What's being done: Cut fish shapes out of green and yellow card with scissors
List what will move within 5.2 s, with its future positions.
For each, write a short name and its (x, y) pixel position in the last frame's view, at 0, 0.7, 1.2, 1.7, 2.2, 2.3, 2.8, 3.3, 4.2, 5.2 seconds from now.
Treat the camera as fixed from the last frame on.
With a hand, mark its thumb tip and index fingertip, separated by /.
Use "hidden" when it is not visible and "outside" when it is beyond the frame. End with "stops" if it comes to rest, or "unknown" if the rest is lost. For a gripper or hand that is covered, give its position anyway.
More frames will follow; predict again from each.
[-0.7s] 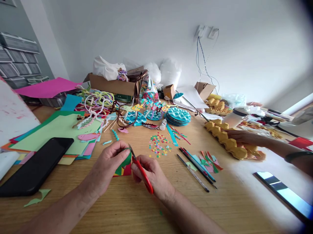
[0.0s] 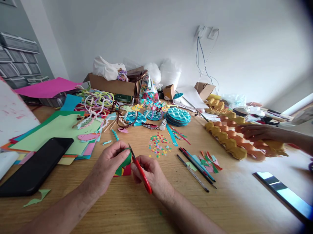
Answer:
red-handled scissors: (141, 170) (140, 171) (141, 171) (141, 171) (140, 170) (140, 169) (141, 170) (141, 168) (144, 163) (154, 154)
green card fish: (124, 164) (124, 164) (123, 164) (123, 164) (123, 164) (123, 164) (123, 164) (124, 163) (131, 162) (136, 158)
left hand: (131, 150)/(130, 156) (131, 150)/(129, 156) (131, 150)/(129, 156) (131, 150)/(129, 156) (131, 150)/(129, 155) (131, 150)/(129, 155) (131, 151)/(129, 155) (131, 150)/(129, 156) (134, 153)/(134, 156) (136, 155)/(131, 162)
right hand: (127, 164)/(135, 173) (128, 164)/(136, 173) (129, 164)/(134, 174) (127, 164)/(135, 173) (128, 166)/(137, 173) (127, 166)/(136, 173) (128, 166)/(136, 173) (129, 164)/(136, 171) (131, 171)/(139, 159) (142, 154)/(149, 150)

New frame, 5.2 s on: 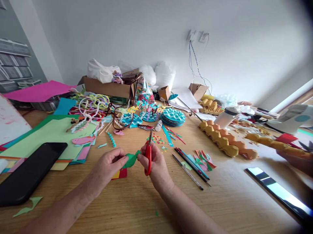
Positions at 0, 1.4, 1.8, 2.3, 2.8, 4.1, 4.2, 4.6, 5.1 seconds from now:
red-handled scissors: (148, 155) (147, 156) (148, 157) (143, 161) (133, 177) stops
green card fish: (131, 160) (128, 162) (123, 157) (119, 156) (104, 146) (107, 150) stops
left hand: (130, 157)/(126, 164) (130, 154)/(129, 158) (136, 158)/(131, 164) (131, 159)/(129, 164) (118, 146)/(119, 153) (121, 150)/(121, 156) stops
right hand: (137, 155)/(143, 151) (135, 155)/(142, 152) (137, 154)/(141, 153) (131, 159)/(137, 156) (120, 169)/(127, 178) stops

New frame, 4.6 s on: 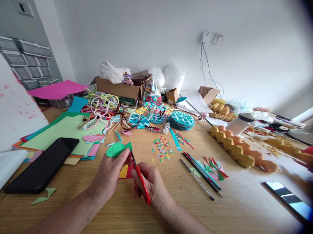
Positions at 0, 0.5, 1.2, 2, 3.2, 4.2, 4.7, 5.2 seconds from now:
green card fish: (118, 149) (118, 148) (118, 147) (119, 145) (120, 145) (126, 153) (124, 160) (123, 162)
left hand: (131, 150)/(130, 155) (132, 150)/(131, 154) (132, 149)/(131, 154) (131, 150)/(129, 152) (131, 148)/(130, 151) (130, 149)/(127, 148) (132, 150)/(128, 155) (132, 151)/(127, 156)
right hand: (129, 168)/(134, 180) (128, 168)/(135, 179) (128, 168)/(136, 179) (128, 169)/(135, 180) (128, 169)/(136, 180) (133, 165)/(137, 178) (135, 165)/(138, 179) (134, 167)/(136, 179)

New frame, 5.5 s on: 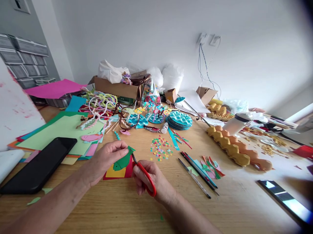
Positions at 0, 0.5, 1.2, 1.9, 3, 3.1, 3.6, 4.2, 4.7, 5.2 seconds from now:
green card fish: (123, 161) (123, 161) (122, 161) (123, 162) (124, 163) (124, 163) (122, 163) (120, 164) (115, 167) (110, 169)
left hand: (131, 149)/(128, 154) (131, 150)/(127, 155) (131, 149)/(128, 156) (132, 149)/(128, 155) (132, 150)/(128, 157) (132, 150)/(128, 157) (132, 151)/(127, 157) (130, 152)/(126, 157) (129, 156)/(121, 161) (125, 160)/(120, 162)
right hand: (134, 165)/(136, 179) (133, 166)/(135, 179) (133, 166)/(136, 180) (131, 166)/(136, 179) (132, 166)/(135, 178) (133, 166)/(135, 178) (132, 166)/(135, 178) (131, 168)/(134, 179) (129, 171)/(135, 182) (129, 175)/(135, 185)

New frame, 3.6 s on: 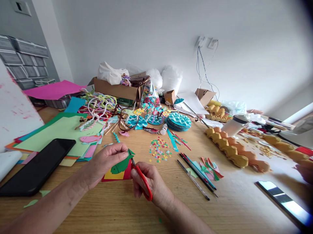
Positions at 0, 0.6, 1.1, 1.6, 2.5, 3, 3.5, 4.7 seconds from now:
red-handled scissors: (142, 178) (141, 180) (140, 183) (140, 188) (143, 203) (167, 204) (176, 206) (187, 205)
green card fish: (121, 165) (118, 166) (114, 169) (109, 171) (103, 173) (104, 176) (116, 166) (114, 163)
left hand: (131, 152)/(126, 159) (129, 153)/(124, 159) (127, 157)/(120, 162) (123, 162)/(119, 164) (121, 166)/(115, 167) (116, 170)/(113, 169) (118, 172)/(122, 167) (117, 169)/(120, 161)
right hand: (131, 168)/(134, 180) (130, 170)/(133, 181) (127, 173)/(134, 184) (128, 177)/(133, 187) (123, 185)/(132, 190) (158, 189)/(164, 194) (180, 193)/(180, 197) (133, 178)/(132, 177)

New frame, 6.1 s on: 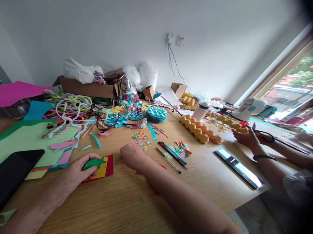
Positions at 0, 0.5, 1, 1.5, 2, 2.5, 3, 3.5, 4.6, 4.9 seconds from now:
green card fish: (94, 163) (94, 164) (94, 159) (101, 171) (87, 158) (60, 141) (60, 143) stops
yellow card square: (100, 170) (100, 170) (100, 170) (100, 170) (100, 170) (100, 170) (100, 170) (98, 168) (101, 160) (108, 164)
left hand: (101, 166)/(100, 159) (101, 166)/(99, 159) (96, 162)/(98, 155) (105, 171)/(108, 172) (87, 156)/(88, 158) (60, 141)/(59, 139) (82, 148)/(87, 147) (92, 168)/(94, 162) (101, 160)/(101, 155) (109, 163)/(109, 156)
right hand: (126, 156)/(123, 155) (149, 147)/(146, 149) (187, 146)/(182, 147) (117, 172)/(110, 170) (115, 168)/(115, 175) (117, 171)/(117, 178) (124, 164)/(121, 169) (123, 166)/(120, 171) (120, 162)/(119, 162) (115, 169)/(118, 173)

